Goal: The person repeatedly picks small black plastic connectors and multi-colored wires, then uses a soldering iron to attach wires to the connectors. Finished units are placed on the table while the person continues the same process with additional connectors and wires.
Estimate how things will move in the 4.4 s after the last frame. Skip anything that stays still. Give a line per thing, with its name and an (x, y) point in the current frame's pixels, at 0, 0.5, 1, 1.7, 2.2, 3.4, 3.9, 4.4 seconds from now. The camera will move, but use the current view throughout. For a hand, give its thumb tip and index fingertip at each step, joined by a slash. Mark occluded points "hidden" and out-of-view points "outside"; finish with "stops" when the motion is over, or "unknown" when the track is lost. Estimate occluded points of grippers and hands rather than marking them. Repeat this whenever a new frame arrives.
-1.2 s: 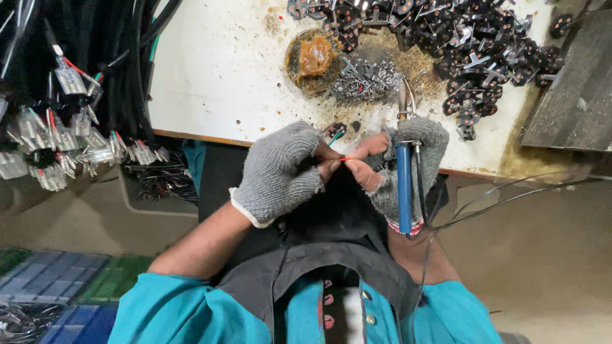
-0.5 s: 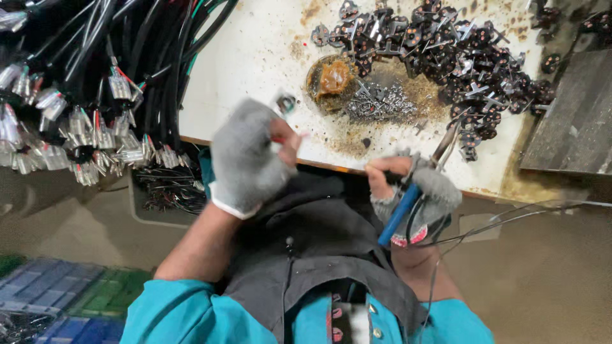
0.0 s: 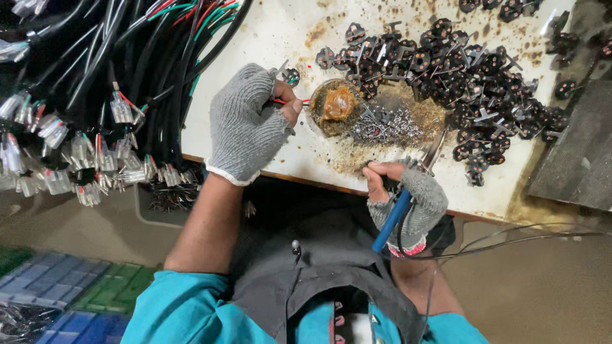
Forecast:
blue-handled soldering iron: (408, 191) (405, 192) (400, 196) (375, 200) (380, 195) (384, 229) (373, 230) (379, 228)
small black connector with red and green wires: (288, 79) (287, 80) (290, 132) (342, 190) (340, 169) stops
left hand: (298, 104)/(286, 104) (297, 103)/(286, 101) (287, 152)/(279, 152) (328, 210)/(321, 202) (326, 184)/(322, 174) (332, 172)/(328, 167) (334, 177)/(329, 169) (334, 184)/(331, 169)
right hand: (369, 170)/(389, 170) (367, 171)/(385, 171) (359, 175)/(380, 173) (349, 190)/(348, 177) (343, 188)/(352, 164) (356, 219)/(366, 196) (358, 216)/(353, 204) (356, 216)/(357, 202)

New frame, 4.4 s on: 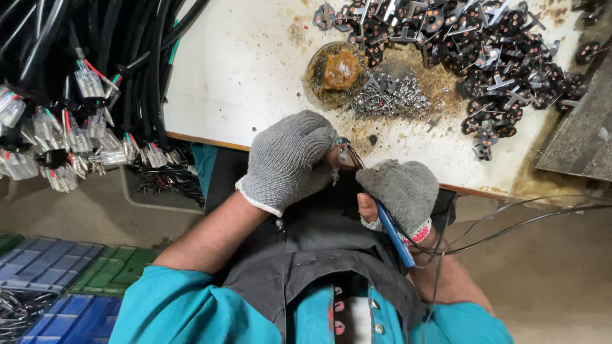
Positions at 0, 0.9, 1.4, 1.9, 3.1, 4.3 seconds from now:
blue-handled soldering iron: (380, 205) (373, 209) (390, 198) (405, 154) (372, 176) (400, 159)
left hand: (333, 161)/(330, 144) (335, 156)/(331, 143) (334, 147)/(331, 141) (335, 145)/(327, 141) (321, 155)/(319, 140) (416, 196)/(421, 182)
right hand: (355, 194)/(356, 179) (355, 199)/(357, 185) (367, 189)/(382, 169) (370, 139)/(398, 115) (351, 151)/(352, 139) (381, 210)/(393, 164)

